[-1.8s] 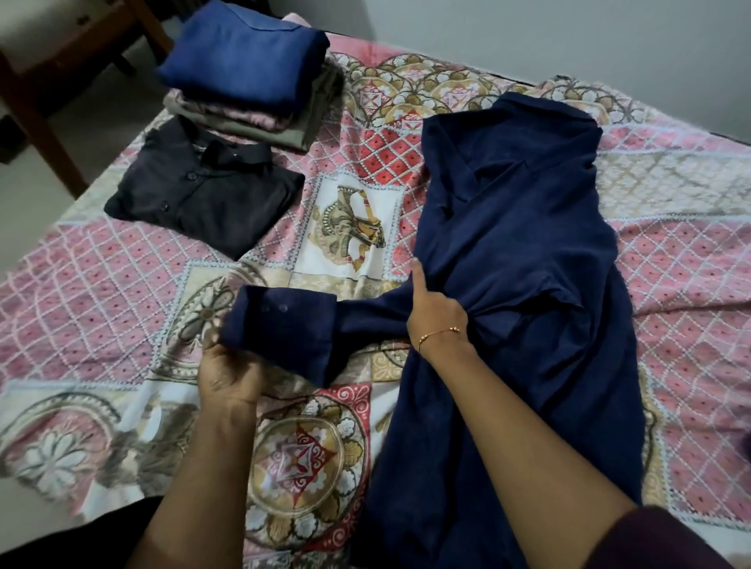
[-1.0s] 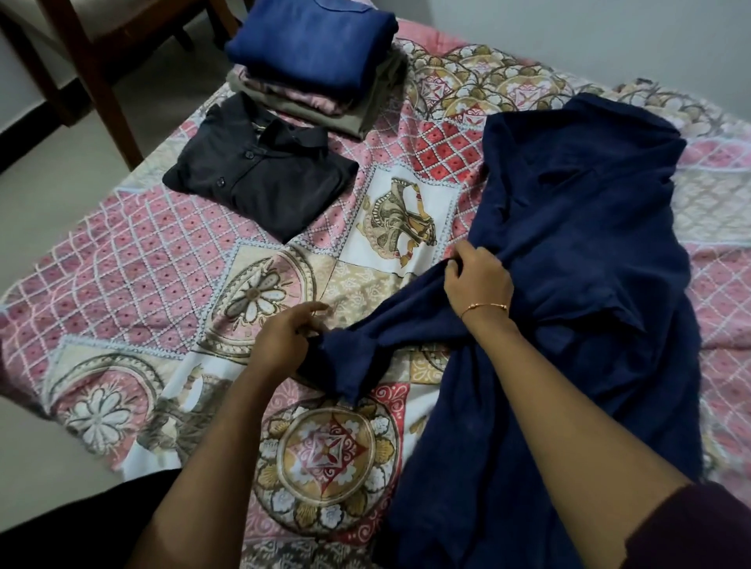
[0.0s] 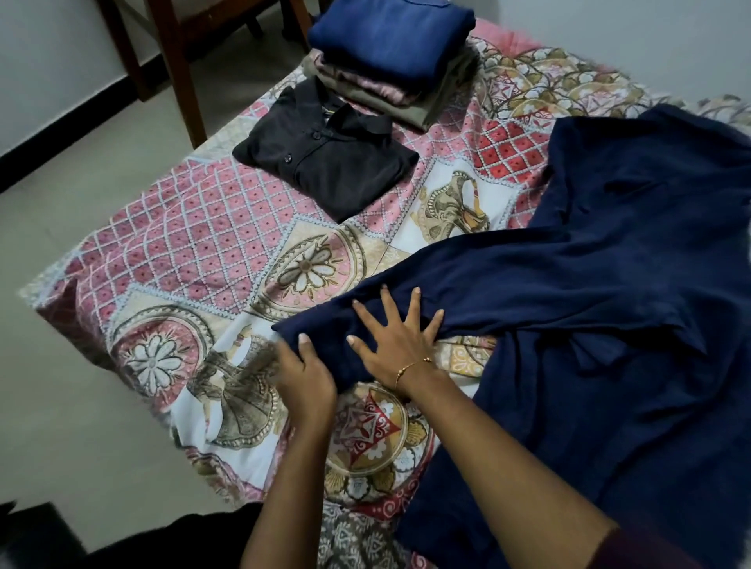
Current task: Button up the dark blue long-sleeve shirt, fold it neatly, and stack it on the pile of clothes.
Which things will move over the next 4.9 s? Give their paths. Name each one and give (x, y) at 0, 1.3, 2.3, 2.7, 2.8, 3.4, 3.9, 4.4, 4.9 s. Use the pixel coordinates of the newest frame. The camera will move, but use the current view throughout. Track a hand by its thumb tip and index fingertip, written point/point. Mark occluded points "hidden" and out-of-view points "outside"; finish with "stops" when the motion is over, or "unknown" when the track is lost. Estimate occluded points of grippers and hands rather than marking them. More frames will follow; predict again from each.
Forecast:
dark blue long-sleeve shirt: (616, 340) (635, 345) (630, 332) (618, 342) (611, 335) (641, 298) (644, 308) (644, 325) (650, 356)
left hand: (297, 337)/(297, 337) (483, 271)/(497, 262) (605, 273)/(610, 256) (554, 269)/(559, 244) (544, 254)/(552, 240) (640, 257)/(638, 240) (664, 279)/(651, 258) (664, 290)/(655, 258) (524, 341)/(518, 317)
right hand: (348, 333)/(354, 298) (515, 265)/(505, 240) (711, 283)/outside (596, 233)/(584, 226) (580, 238)/(566, 231) (608, 153)/(599, 178) (642, 166)/(675, 145) (637, 193)/(631, 184) (568, 311)/(575, 318)

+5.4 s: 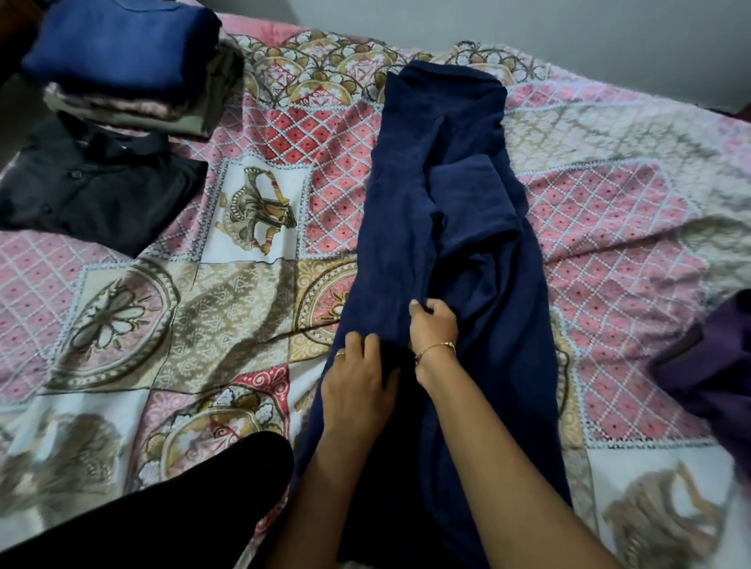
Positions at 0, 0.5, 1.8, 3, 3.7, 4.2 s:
dark blue long-sleeve shirt: (446, 293) (444, 312) (440, 325) (440, 246) (443, 241) (445, 239)
left hand: (392, 371)/(374, 352) (420, 419)/(414, 399) (389, 506)/(372, 460) (371, 302)/(344, 297) (327, 331)/(368, 299) (374, 331)/(392, 300)
right hand: (412, 298)/(407, 303) (447, 377)/(446, 362) (487, 489)/(530, 485) (461, 341)/(478, 339) (521, 343)/(504, 310) (508, 328)/(489, 290)

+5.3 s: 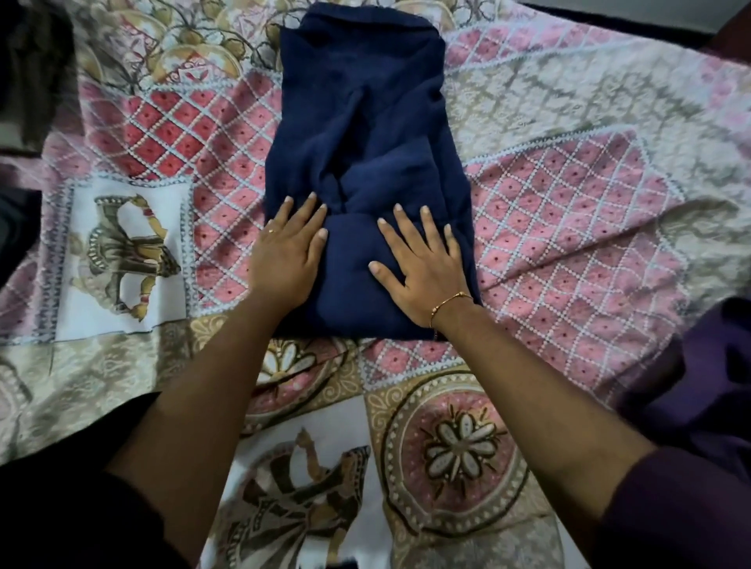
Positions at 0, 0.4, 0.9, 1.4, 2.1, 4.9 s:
dark blue long-sleeve shirt: (367, 182) (368, 185) (367, 180) (366, 124) (357, 104) hidden
left hand: (323, 227)/(316, 199) (282, 263)/(307, 235) (277, 296)/(294, 241) (270, 130)/(271, 159) (239, 69)/(243, 85) unknown
right hand: (372, 263)/(380, 216) (450, 276)/(424, 242) (480, 269)/(427, 227) (455, 180)/(447, 181) (431, 114)/(459, 82) unknown

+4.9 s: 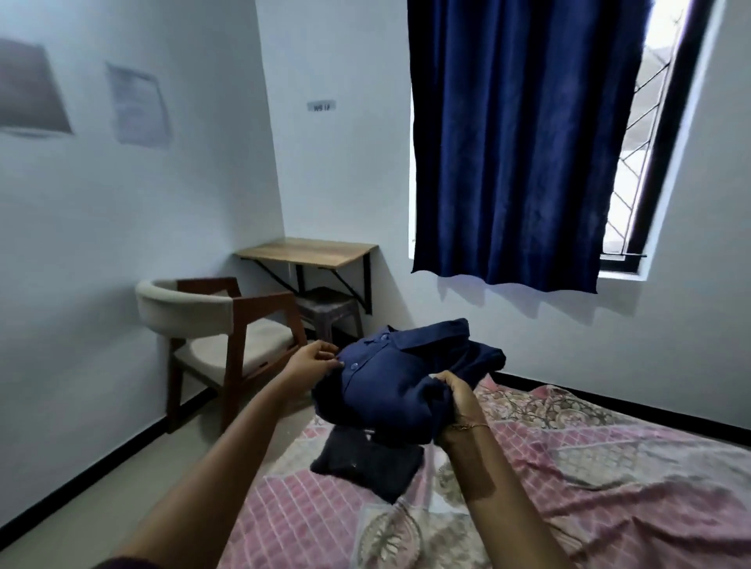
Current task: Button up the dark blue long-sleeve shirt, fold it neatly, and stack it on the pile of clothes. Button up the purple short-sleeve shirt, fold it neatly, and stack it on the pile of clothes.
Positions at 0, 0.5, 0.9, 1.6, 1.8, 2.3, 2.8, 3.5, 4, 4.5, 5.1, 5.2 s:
dark blue long-sleeve shirt: (399, 381) (331, 346) (340, 344) (349, 341) (347, 386) (357, 467) (357, 502) (315, 507) (326, 532) (326, 532) (326, 532) hidden
left hand: (343, 364)/(341, 354) (294, 311)/(316, 324) unknown

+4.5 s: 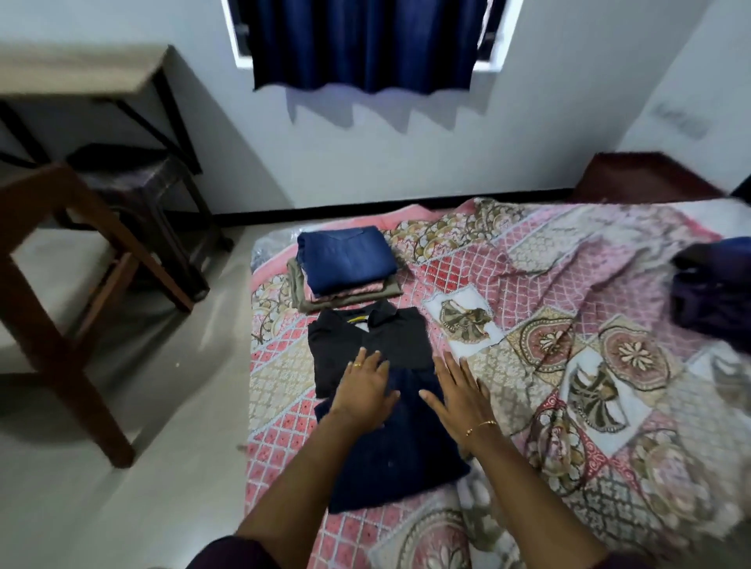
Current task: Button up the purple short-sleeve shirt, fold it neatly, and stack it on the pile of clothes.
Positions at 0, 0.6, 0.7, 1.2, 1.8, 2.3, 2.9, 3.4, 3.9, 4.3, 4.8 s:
purple short-sleeve shirt: (713, 299) (713, 299) (713, 299) (713, 299) (713, 299) (713, 299) (713, 299) (744, 301) outside outside outside
left hand: (400, 387)/(387, 350) (680, 317)/(669, 259) outside/(750, 252) outside outside outside (724, 300)/(697, 285) (749, 285)/outside outside outside outside
right hand: (427, 391)/(436, 347) (745, 329)/outside outside outside outside outside outside outside outside outside outside

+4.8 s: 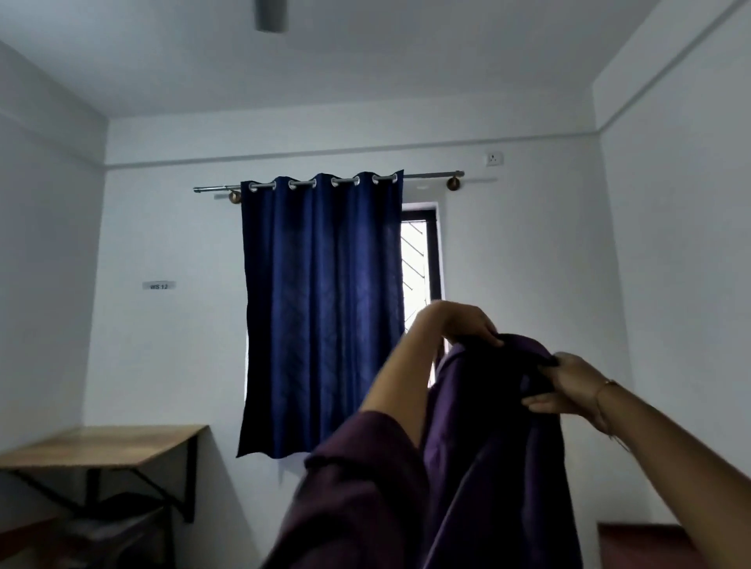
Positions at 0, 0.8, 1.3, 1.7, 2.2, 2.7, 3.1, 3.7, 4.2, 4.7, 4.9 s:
purple short-sleeve shirt: (499, 463) (508, 434) (529, 476) (522, 508) (506, 568) outside outside outside outside outside outside
left hand: (496, 346)/(488, 352) (506, 269)/(495, 275) (482, 288)/(492, 288) (450, 362)/(432, 350) (452, 446)/(455, 455) (438, 527)/(443, 526) (423, 448)/(411, 461) (387, 394)/(393, 396) (447, 476)/(451, 489) outside outside
right hand: (533, 366)/(528, 371) (528, 291)/(537, 280) (505, 326)/(507, 309) (537, 313)/(522, 312) (550, 372)/(550, 391) (577, 423)/(560, 416) (647, 455)/(626, 457) (648, 425)/(632, 431) (639, 480)/(645, 506) outside outside

